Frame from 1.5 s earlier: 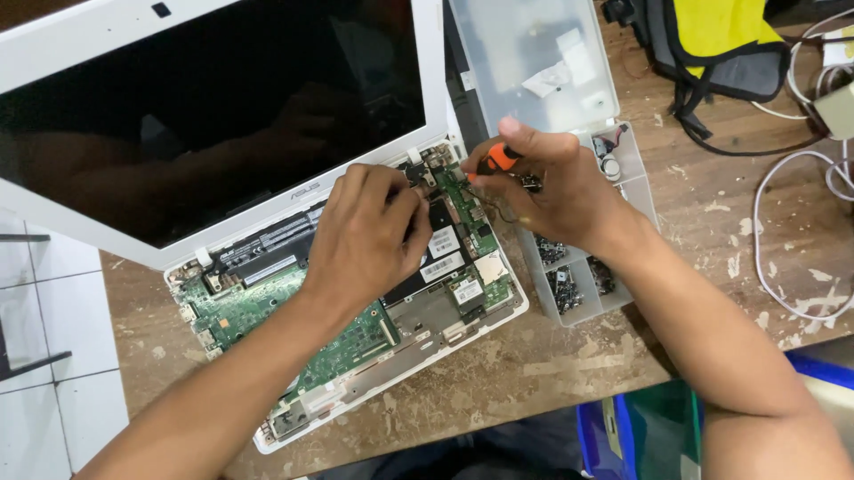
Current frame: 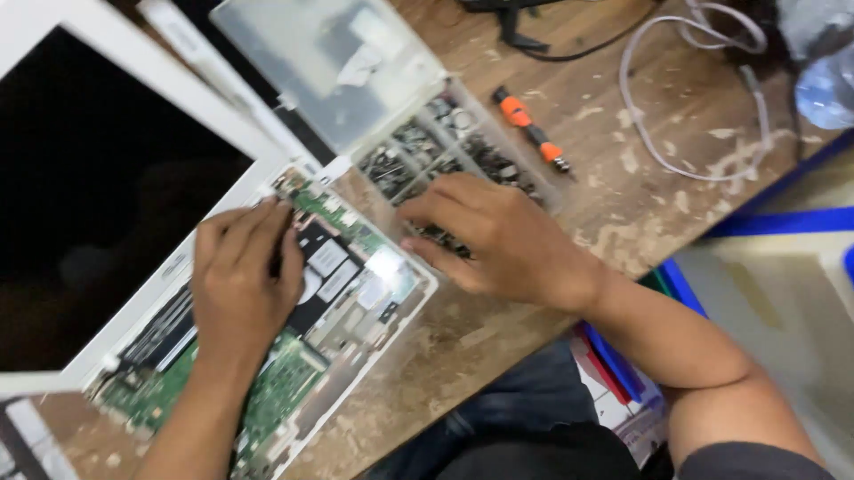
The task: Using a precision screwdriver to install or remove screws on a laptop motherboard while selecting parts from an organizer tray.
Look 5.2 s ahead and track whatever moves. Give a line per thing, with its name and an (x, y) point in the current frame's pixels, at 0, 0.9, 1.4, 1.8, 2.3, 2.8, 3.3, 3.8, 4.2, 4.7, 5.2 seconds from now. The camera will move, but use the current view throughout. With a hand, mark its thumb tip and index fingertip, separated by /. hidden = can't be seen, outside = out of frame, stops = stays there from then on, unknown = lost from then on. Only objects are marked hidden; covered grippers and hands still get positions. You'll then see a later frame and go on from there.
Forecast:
left hand: (292, 227)/(288, 204) (287, 240)/(256, 186) (285, 235)/(230, 182) (287, 237)/(264, 204) (283, 246)/(287, 223) (294, 253)/(301, 227) (297, 261)/(309, 230) (300, 263)/(314, 231) (302, 261)/(313, 231) (308, 268)/(313, 223) (306, 260)/(304, 221)
right hand: (406, 245)/(404, 221) (315, 219)/(308, 211) (317, 202)/(314, 199) (327, 214)/(313, 210) (337, 220)/(325, 218) (337, 229)/(334, 225) (335, 233)/(335, 229) (342, 236)/(340, 238) (337, 223)/(337, 229) (338, 221)/(338, 227) (348, 233)/(345, 230)

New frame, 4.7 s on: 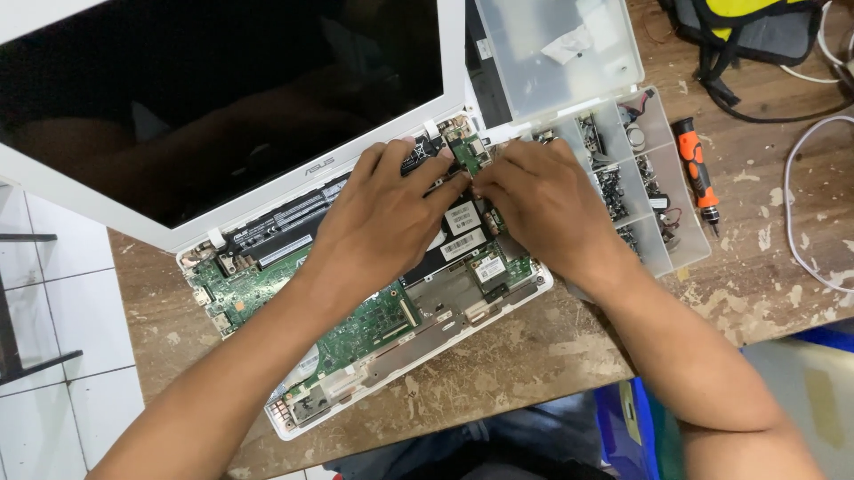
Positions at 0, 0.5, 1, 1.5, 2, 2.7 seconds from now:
left hand: (439, 216)/(462, 174) (443, 208)/(463, 169) (432, 215)/(472, 190) (435, 241)/(480, 210) (468, 238)/(479, 208) (432, 246)/(486, 231)
right hand: (486, 182)/(484, 187) (495, 198)/(493, 194) (505, 240)/(497, 236) (513, 238)/(511, 247) (505, 244)/(504, 246) (501, 227)/(497, 213)

